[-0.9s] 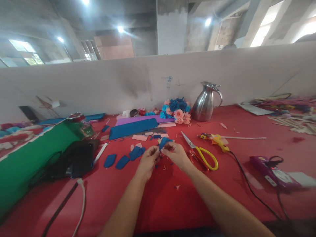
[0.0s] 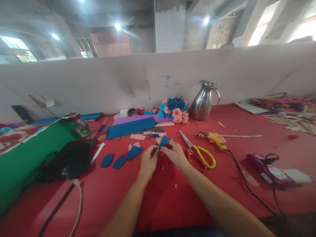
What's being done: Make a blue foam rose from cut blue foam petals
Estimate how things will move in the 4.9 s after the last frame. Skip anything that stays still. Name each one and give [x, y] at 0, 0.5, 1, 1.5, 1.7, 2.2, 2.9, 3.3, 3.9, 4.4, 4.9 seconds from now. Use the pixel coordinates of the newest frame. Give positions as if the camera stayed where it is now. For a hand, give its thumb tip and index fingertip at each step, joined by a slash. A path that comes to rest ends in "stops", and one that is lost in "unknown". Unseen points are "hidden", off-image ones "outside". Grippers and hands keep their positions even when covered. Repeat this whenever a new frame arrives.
rolled blue foam rose bud: [163, 142] [156, 140] [155, 140] [154, 141] [155, 141] [155, 142] [155, 141] [156, 142] [160, 144] [161, 142] [161, 141]
left hand: [162, 149]/[161, 150] [159, 148]/[156, 148] [158, 147]/[156, 147] [158, 148]/[156, 148] [158, 148]/[156, 149] [155, 149]/[156, 149] [159, 148]/[157, 148] [157, 148]/[157, 148] [154, 148]/[157, 147] [157, 149]/[159, 149] [161, 149]/[160, 147]
right hand: [163, 148]/[161, 148] [157, 152]/[157, 152] [158, 151]/[158, 152] [158, 151]/[158, 151] [158, 151]/[158, 151] [159, 150]/[157, 149] [159, 150]/[157, 151] [159, 152]/[157, 152] [158, 149]/[159, 150] [159, 147]/[161, 149] [162, 146]/[162, 147]

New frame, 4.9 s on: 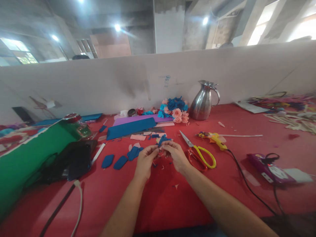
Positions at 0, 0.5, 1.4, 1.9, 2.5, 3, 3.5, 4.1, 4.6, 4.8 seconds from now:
scissors with yellow and red handles: [197, 151] [197, 151] [197, 151] [193, 150] [192, 170] [188, 172] [185, 173] [183, 169] stops
left hand: [161, 149]/[160, 147] [161, 151]/[160, 149] [157, 148]/[156, 149] [154, 147]/[154, 149] [155, 147]/[154, 149] [156, 148]/[156, 150] [157, 148]/[157, 151] [159, 148]/[158, 152] stops
right hand: [162, 146]/[162, 147] [160, 147]/[160, 148] [164, 147]/[160, 145] [199, 160]/[196, 149] [193, 183]/[187, 161] [185, 180]/[181, 167] [184, 178]/[180, 168] [180, 173]/[177, 165] stops

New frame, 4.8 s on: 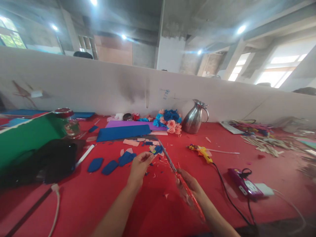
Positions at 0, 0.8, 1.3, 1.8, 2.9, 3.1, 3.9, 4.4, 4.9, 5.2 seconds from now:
rolled blue foam rose bud: [158, 150] [158, 150] [158, 150] [159, 150] [152, 150] [151, 149] [156, 152] [156, 152] [156, 149] [152, 146]
scissors with yellow and red handles: [179, 176] [184, 178] [191, 179] [196, 179] [187, 165] [186, 165] [192, 164] stops
left hand: [155, 156]/[153, 160] [153, 155]/[154, 158] [155, 155]/[155, 157] [155, 155]/[155, 156] [149, 154]/[148, 153] [151, 154]/[149, 154] [156, 158]/[155, 157] [158, 158]/[155, 158] [155, 156]/[154, 156] [152, 153]/[151, 153]
right hand: [175, 180]/[171, 175] [179, 183]/[176, 175] [186, 185]/[181, 176] [193, 189]/[187, 177] [188, 170]/[185, 162] [181, 158]/[177, 156] [154, 157]/[153, 157] [155, 157]/[156, 157] [157, 152]/[155, 152] [175, 152]/[172, 156]

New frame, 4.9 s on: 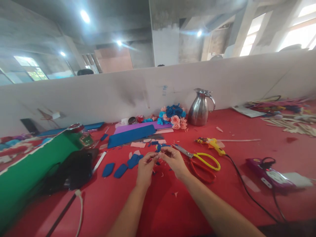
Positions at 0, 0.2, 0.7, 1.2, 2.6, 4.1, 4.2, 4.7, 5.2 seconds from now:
rolled blue foam rose bud: [159, 149] [154, 147] [150, 146] [150, 146] [151, 147] [163, 146] [161, 147] [156, 150] [141, 148]
scissors with yellow and red handles: [198, 161] [198, 161] [192, 160] hidden [178, 167] [199, 160] stops
left hand: [159, 156]/[159, 156] [155, 154]/[155, 153] [152, 153]/[152, 152] [152, 154]/[151, 154] [153, 154]/[153, 155] [161, 156]/[161, 153] [159, 155]/[160, 152] [159, 157]/[161, 158] [148, 151]/[147, 153]
right hand: [159, 153]/[159, 152] [179, 150]/[177, 153] [198, 171]/[192, 160] unknown

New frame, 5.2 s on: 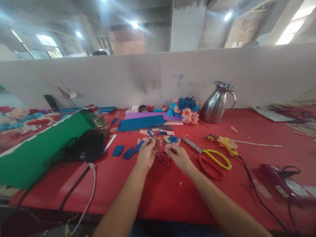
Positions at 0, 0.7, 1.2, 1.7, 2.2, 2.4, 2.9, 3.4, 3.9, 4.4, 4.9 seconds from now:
rolled blue foam rose bud: [151, 134] [147, 132] [152, 134] [155, 135] [158, 136] [158, 136] [161, 137] [129, 137] [128, 152] [121, 151] [124, 151]
left hand: [157, 138]/[155, 140] [151, 136]/[151, 141] [153, 137]/[153, 141] unknown
right hand: [166, 149]/[166, 153] [176, 142]/[174, 146] [162, 160]/[162, 152] [163, 156]/[160, 156] [165, 152]/[165, 152] [167, 151]/[166, 150] [169, 148]/[167, 149] [170, 151]/[167, 152] [168, 153]/[166, 155] [161, 161]/[157, 155] [163, 157]/[156, 153]

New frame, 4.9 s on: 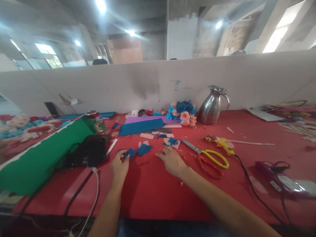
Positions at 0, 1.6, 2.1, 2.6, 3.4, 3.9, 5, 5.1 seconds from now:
rolled blue foam rose bud: [126, 154] [135, 150] [161, 144] [158, 144] [159, 146] [160, 146] [158, 141] [159, 141]
cut blue foam petal: [131, 153] [141, 148] [169, 142] [168, 149] [164, 153] [164, 153] [167, 150] [167, 150]
left hand: [128, 156]/[127, 152] [139, 150]/[138, 147] [167, 145]/[165, 145] [170, 149]/[168, 147] [162, 152]/[163, 149] [162, 153]/[164, 148] [170, 149]/[166, 149] [171, 149]/[166, 149]
right hand: [164, 159]/[157, 155] [165, 154]/[160, 147] [170, 146]/[168, 150] [170, 152]/[170, 150] [168, 158]/[165, 158] [170, 157]/[167, 157] [170, 153]/[172, 155] [171, 154]/[172, 155]

